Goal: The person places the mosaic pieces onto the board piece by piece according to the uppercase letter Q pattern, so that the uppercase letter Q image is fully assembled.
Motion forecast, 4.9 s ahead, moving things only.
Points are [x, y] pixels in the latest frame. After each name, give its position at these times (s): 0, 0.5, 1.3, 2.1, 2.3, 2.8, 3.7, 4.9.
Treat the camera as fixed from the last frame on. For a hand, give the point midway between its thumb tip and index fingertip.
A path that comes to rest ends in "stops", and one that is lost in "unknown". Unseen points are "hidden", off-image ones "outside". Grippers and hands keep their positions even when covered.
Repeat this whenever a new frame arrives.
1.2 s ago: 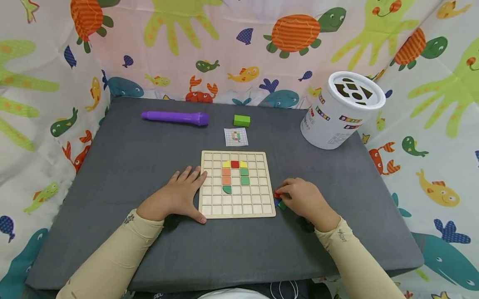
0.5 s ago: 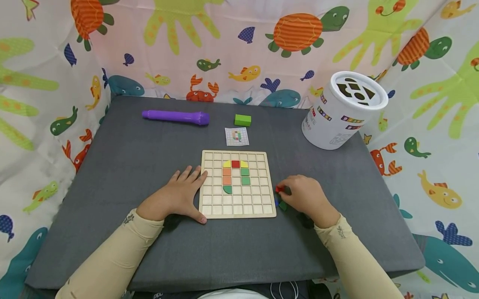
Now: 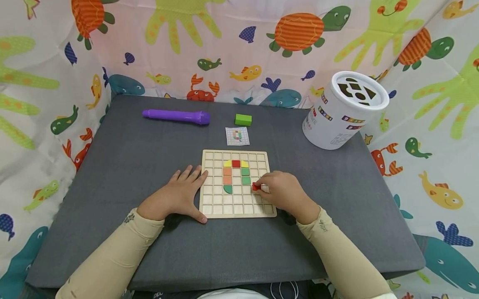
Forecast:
red square mosaic tile: [256, 187] [237, 190] stops
green quarter-circle mosaic tile: hidden hidden hidden [283, 203] [283, 201] [284, 190] [275, 187] [247, 190]
right hand: [258, 189] [241, 193] [253, 187] [280, 203] [282, 201] [284, 191] [276, 187] [248, 191]

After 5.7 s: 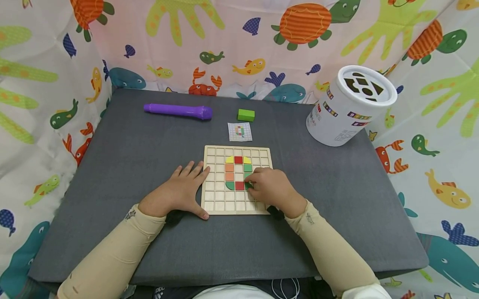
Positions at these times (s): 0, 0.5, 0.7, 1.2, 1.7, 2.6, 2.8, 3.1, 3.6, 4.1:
small blue mosaic tile: [280, 200] [280, 200] [280, 200] [280, 200] [280, 200] [280, 200] [281, 200] [284, 198] [284, 195] [266, 192]
right hand: [249, 186] [249, 186] [249, 185] [251, 185] [251, 188] [280, 200] [281, 202] [285, 199] [283, 196] [269, 193]

